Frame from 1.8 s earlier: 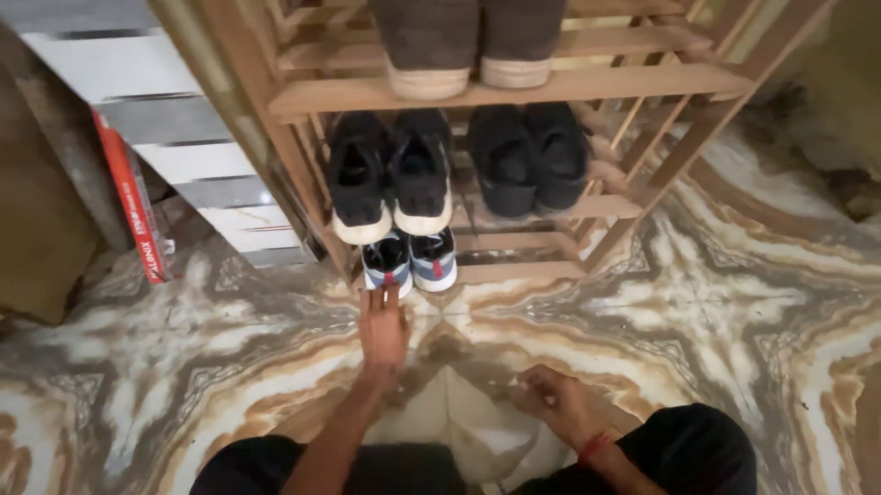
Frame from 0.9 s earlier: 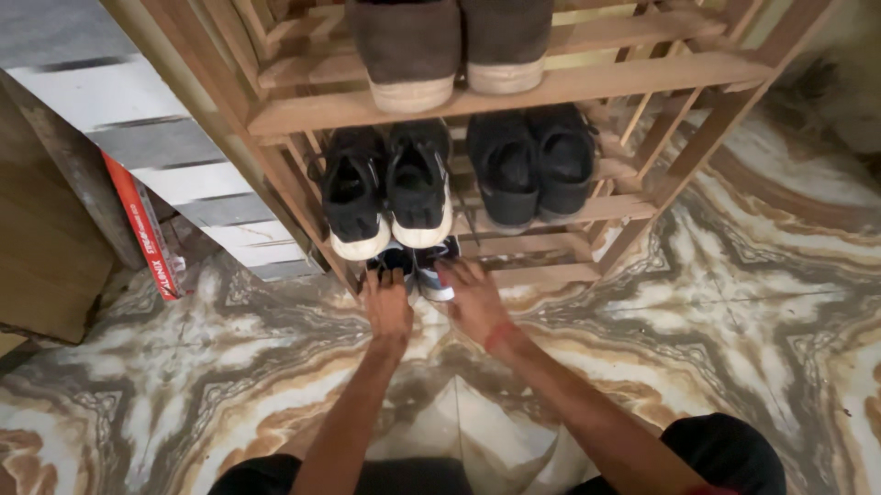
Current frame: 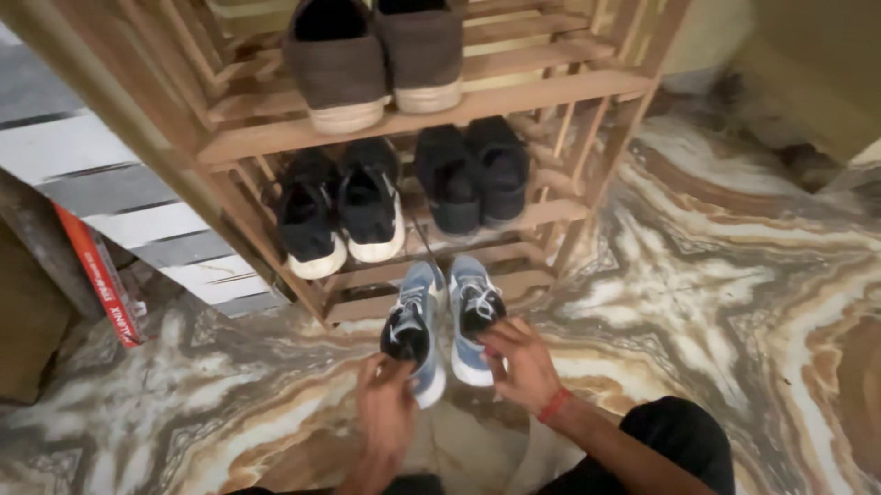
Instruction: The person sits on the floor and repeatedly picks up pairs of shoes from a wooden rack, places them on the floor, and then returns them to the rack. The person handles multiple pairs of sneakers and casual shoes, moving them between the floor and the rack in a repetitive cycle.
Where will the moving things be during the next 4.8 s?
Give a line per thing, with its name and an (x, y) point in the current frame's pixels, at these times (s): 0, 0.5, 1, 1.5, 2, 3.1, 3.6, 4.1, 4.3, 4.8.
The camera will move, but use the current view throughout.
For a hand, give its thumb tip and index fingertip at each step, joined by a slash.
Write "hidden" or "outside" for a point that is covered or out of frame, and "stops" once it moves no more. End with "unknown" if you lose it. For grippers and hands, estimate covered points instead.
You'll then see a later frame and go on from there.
blue and white sneaker: (413, 330) (385, 287) (429, 311) (835, 352) (844, 400) stops
blue and white sneaker: (475, 316) (437, 279) (478, 309) (857, 385) outside stops
all-black shoe: (447, 180) (447, 180) (447, 180) (447, 180) (447, 180) (834, 361) outside stops
all-black shoe: (500, 170) (500, 170) (500, 170) (500, 170) (500, 170) outside outside stops
black sneaker with white sole: (310, 213) (310, 213) (310, 213) (310, 213) (310, 213) (310, 213) (310, 213) (323, 189) (333, 201) (559, 292)
black sneaker with white sole: (370, 199) (370, 199) (370, 199) (370, 199) (370, 199) (370, 199) (370, 199) (384, 178) (395, 190) (649, 309)
left hand: (403, 388)/(411, 359) (399, 333)/(399, 316) (437, 356)/(447, 336) (717, 347)/(752, 332) (500, 303)/(512, 273) (836, 451)/(846, 417) (524, 346)/(531, 303) (345, 240)/(329, 205) (361, 254)/(358, 235) (569, 374)/(578, 350)
right hand: (491, 357)/(479, 339) (455, 317)/(437, 303) (500, 345)/(483, 322) (839, 372)/(837, 356) (591, 270)/(586, 253) outside (651, 306)/(645, 281) (400, 236)/(381, 198) (408, 250)/(395, 220) (663, 374)/(688, 335)

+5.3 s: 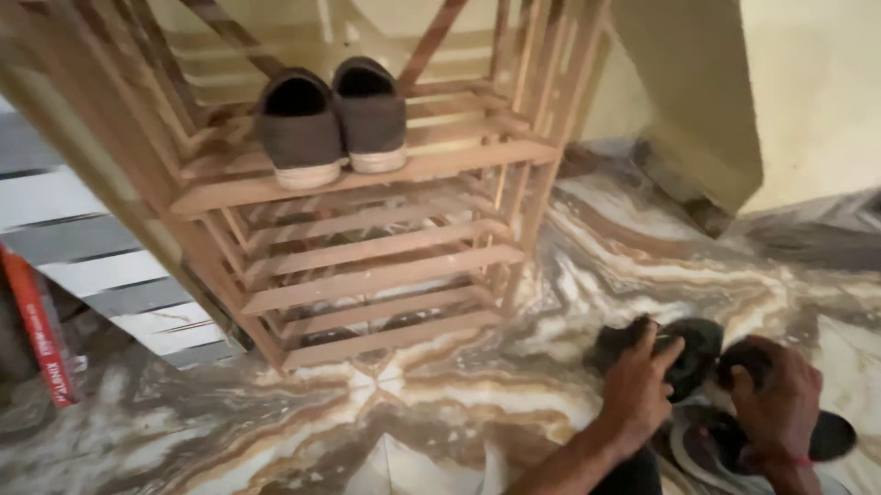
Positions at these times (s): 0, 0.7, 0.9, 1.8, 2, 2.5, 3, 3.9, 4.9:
black sneaker with white sole: (672, 352) (685, 276) stops
brown slip-on shoe: (300, 128) (300, 128) (283, 124) (532, 291) (643, 329) (681, 349) (684, 366) (645, 337) (451, 408)
brown slip-on shoe: (369, 114) (369, 114) (360, 118) (603, 271) (702, 332) (744, 320) stops
left hand: (661, 386)/(682, 343) (336, 185)/(296, 130) (328, 172)/(295, 124) (529, 376)/(526, 362) (637, 393)/(626, 381) (657, 403)/(676, 377) (536, 477)/(535, 465) (513, 472)/(510, 459) (431, 447)/(428, 451)
right hand: (739, 366)/(752, 339) (400, 179)/(398, 116) (383, 163)/(358, 105) (614, 375)/(649, 339) (708, 398)/(736, 365) (754, 395)/(747, 377) (660, 410)/(662, 400) (662, 330)/(660, 324) (649, 316)/(652, 303)

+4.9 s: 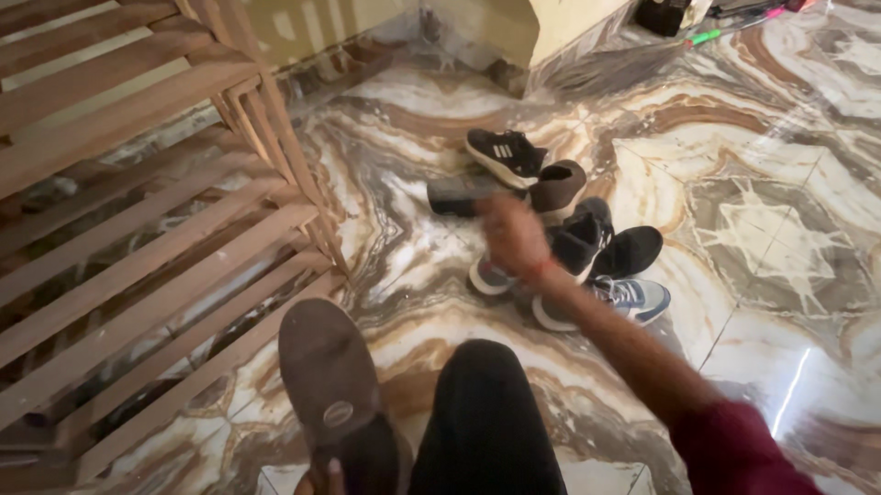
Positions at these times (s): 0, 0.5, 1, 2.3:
brown slip-on shoe: (337, 399) (332, 410) (327, 422) (249, 450)
brown slip-on shoe: (556, 188) (558, 166) (527, 148) (287, 377)
right hand: (481, 224)/(479, 209) (537, 184)/(537, 179) (498, 211)/(504, 190) (362, 461)/(333, 464)

